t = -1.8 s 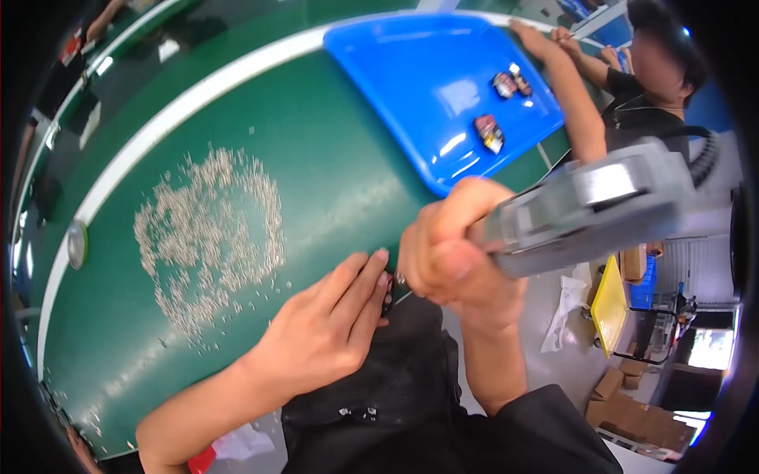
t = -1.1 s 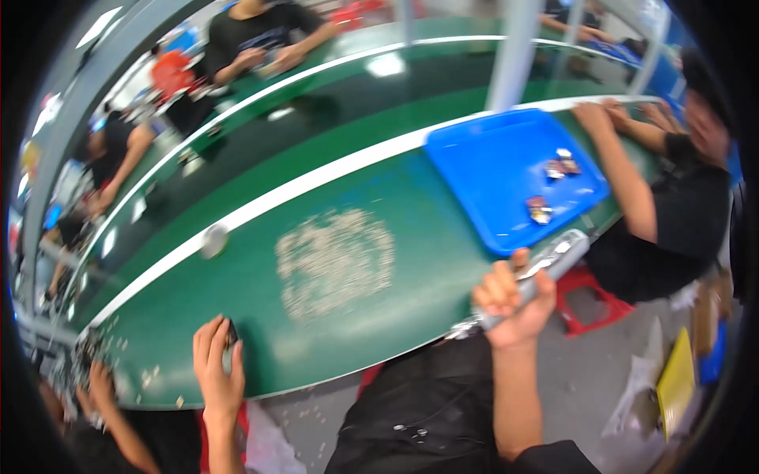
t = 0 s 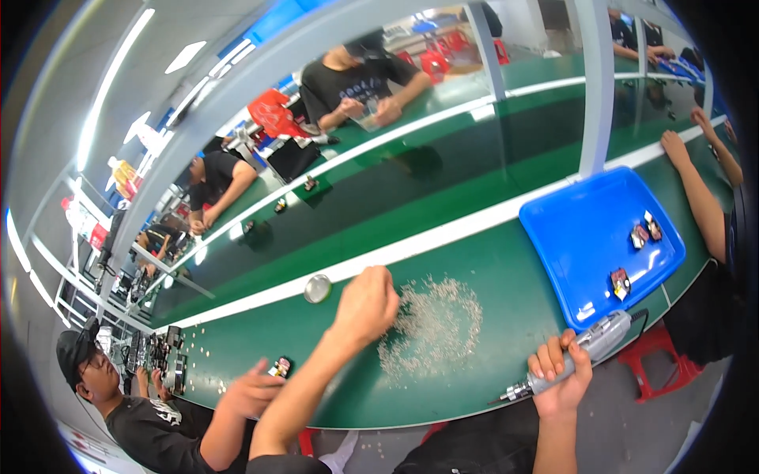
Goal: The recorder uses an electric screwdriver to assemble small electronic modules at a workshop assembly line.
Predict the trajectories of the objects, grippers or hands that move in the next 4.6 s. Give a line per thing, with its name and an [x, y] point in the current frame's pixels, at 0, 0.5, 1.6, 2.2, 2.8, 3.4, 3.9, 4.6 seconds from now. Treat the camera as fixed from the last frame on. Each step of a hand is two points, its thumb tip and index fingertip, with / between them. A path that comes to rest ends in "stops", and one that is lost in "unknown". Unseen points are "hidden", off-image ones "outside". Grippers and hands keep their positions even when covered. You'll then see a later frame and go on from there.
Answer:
silver-gray electric screwdriver: [573, 358] [588, 374] [610, 423] [617, 424] [638, 405] [640, 390] [631, 395] [587, 394]
small black and red electronic module: [620, 283] [620, 283] [620, 283] [620, 283] [620, 283] [608, 285] [610, 280] [533, 375]
left hand: [391, 289]/[386, 282] [476, 393]/[472, 391] [501, 432]/[506, 435] [499, 431]/[499, 433] [544, 418]/[556, 398] [604, 283]/[607, 274] [604, 276]/[607, 269] [517, 383]/[529, 366]
right hand: [578, 344]/[568, 344] [597, 356]/[589, 355] [624, 405]/[614, 408] [617, 413]/[609, 417] [646, 387]/[640, 390] [641, 377]/[637, 379] [630, 381]/[628, 381] [589, 385]/[580, 389]

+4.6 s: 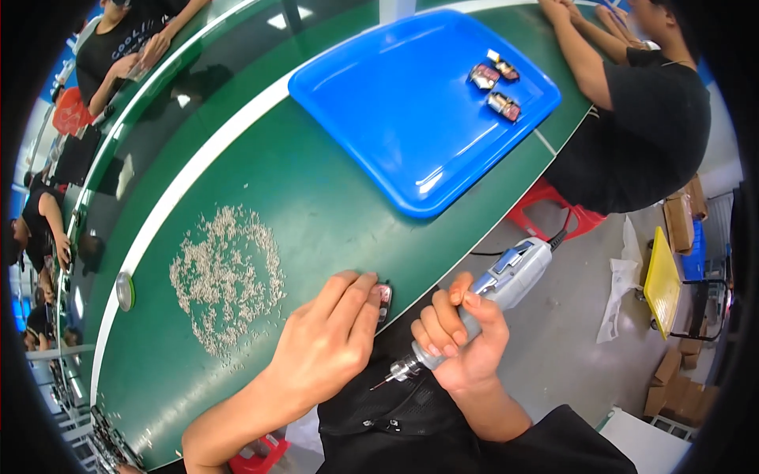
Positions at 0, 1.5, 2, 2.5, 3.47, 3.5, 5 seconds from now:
silver-gray electric screwdriver: [477, 305] [452, 252] [515, 229] [523, 233] [459, 272] [457, 273] [506, 366]
small black and red electronic module: [382, 301] [384, 307] [315, 336] [254, 358] [158, 397] stops
left hand: [365, 316]/[370, 290] [358, 324]/[361, 303] [358, 333]/[370, 307] [252, 370]/[242, 339] [173, 279]/[171, 269] [174, 278]/[172, 269] [359, 403]/[375, 400]
right hand: [473, 291]/[461, 301] [509, 193]/[460, 229] [385, 278]/[401, 271] [487, 251]/[455, 243] [469, 236]/[454, 249] [468, 236]/[454, 249] [584, 321]/[553, 341]

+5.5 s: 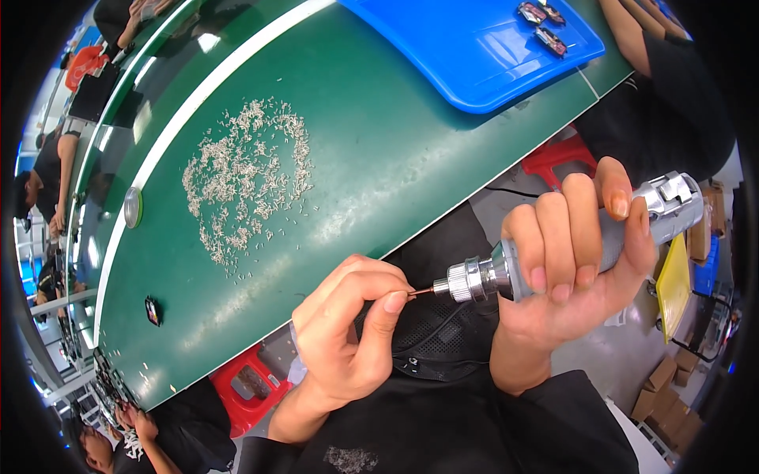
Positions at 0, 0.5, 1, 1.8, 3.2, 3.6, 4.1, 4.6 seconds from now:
silver-gray electric screwdriver: [572, 245] [590, 226] [618, 217] [606, 243] [535, 216] [519, 221] [516, 221] [489, 230]
left hand: [401, 285]/[399, 294] [446, 284]/[443, 277] [437, 217]/[431, 207] [508, 32]/[526, 16] [433, 199]/[427, 183] [460, 227]/[447, 206] [459, 229]/[443, 212] [403, 242]/[413, 210]
right hand: [652, 208]/[625, 216] [632, 192]/[617, 200] [641, 185]/[634, 191] [603, 222]/[599, 227] [537, 179]/[525, 191] [508, 189]/[497, 205] [505, 191]/[495, 204] [459, 212]/[455, 223]

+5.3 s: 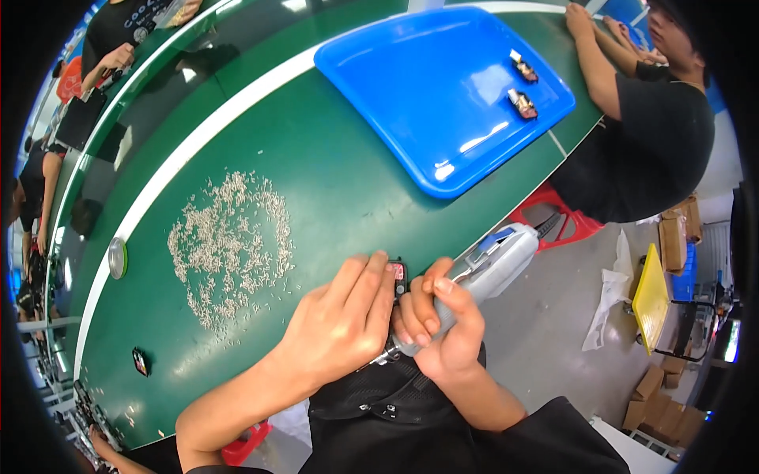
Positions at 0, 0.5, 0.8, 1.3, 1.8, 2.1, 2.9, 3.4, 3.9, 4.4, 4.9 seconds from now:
silver-gray electric screwdriver: [463, 290] [473, 287] [532, 247] [493, 220] [469, 212] [497, 208] [472, 231] [469, 238] [506, 263] [529, 292] [514, 291]
small black and red electronic module: [397, 276] [393, 285] [397, 291] [400, 292] [403, 287] [393, 279] [118, 342] stops
left hand: [373, 299]/[389, 267] [367, 311]/[374, 273] [366, 313]/[377, 277] [364, 312]/[376, 281] [370, 315]/[377, 281] [368, 316]/[377, 279] [168, 245]/[163, 229] [167, 236]/[161, 234] [372, 338]/[367, 335] [397, 337]/[391, 335] [401, 334]/[393, 337]
right hand: [445, 279]/[436, 288] [453, 283]/[443, 286] [583, 216]/[539, 237] [544, 171]/[492, 201] [454, 201]/[438, 221] [442, 243]/[440, 244] [482, 202]/[465, 220] [482, 206]/[470, 221] [532, 228]/[520, 236] [562, 255]/[546, 261] [561, 249]/[541, 258]

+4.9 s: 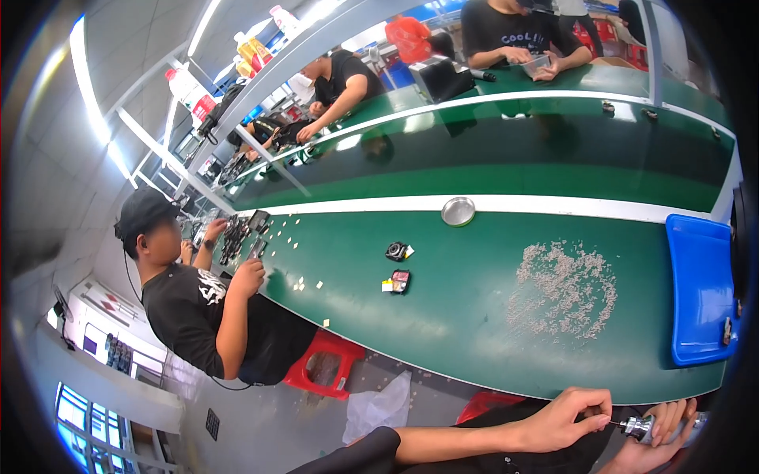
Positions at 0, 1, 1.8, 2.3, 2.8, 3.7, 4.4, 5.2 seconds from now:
silver-gray electric screwdriver: [666, 428] [666, 431] hidden [656, 466] [654, 467] [648, 425] [635, 422] [699, 398]
small black and red electronic module: hidden hidden hidden [714, 329] [703, 314] [619, 367] [613, 387] [610, 401]

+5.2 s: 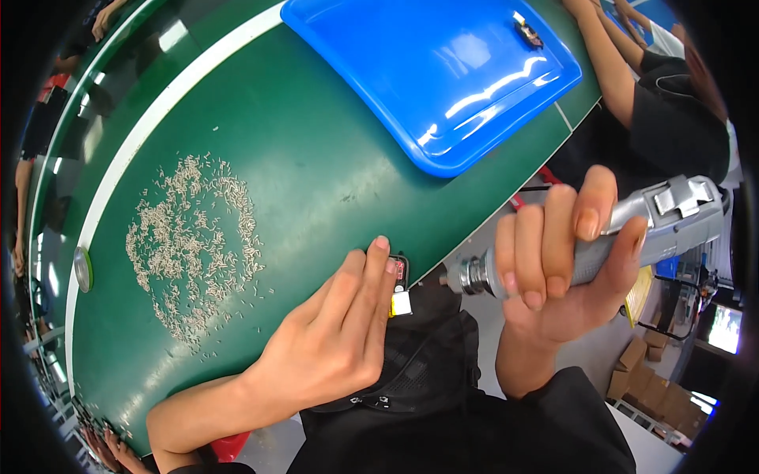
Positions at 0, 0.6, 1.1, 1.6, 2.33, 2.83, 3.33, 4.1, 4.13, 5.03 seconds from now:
silver-gray electric screwdriver: [593, 245] [534, 220] [576, 219] [484, 212] [479, 213] [468, 213] [487, 232] [549, 275] [548, 277] [565, 268]
small black and red electronic module: [398, 280] [405, 284] [403, 262] [131, 348] [111, 372] stops
left hand: [356, 304]/[377, 265] [358, 297]/[374, 268] [362, 305]/[380, 266] [141, 369]/[117, 346] [132, 222]/[133, 214] [118, 225]/[112, 219] [301, 336]/[297, 331] [379, 343]/[387, 345] [380, 342]/[387, 345] [424, 347]/[418, 343]
right hand: [647, 219]/[590, 234] [599, 183]/[529, 210] [522, 260]/[489, 243] [509, 165]/[481, 183] [484, 177]/[467, 195] [479, 173]/[464, 189] [478, 206]/[462, 211] [564, 244]/[554, 265] [565, 245]/[555, 265] [590, 239]/[577, 251]

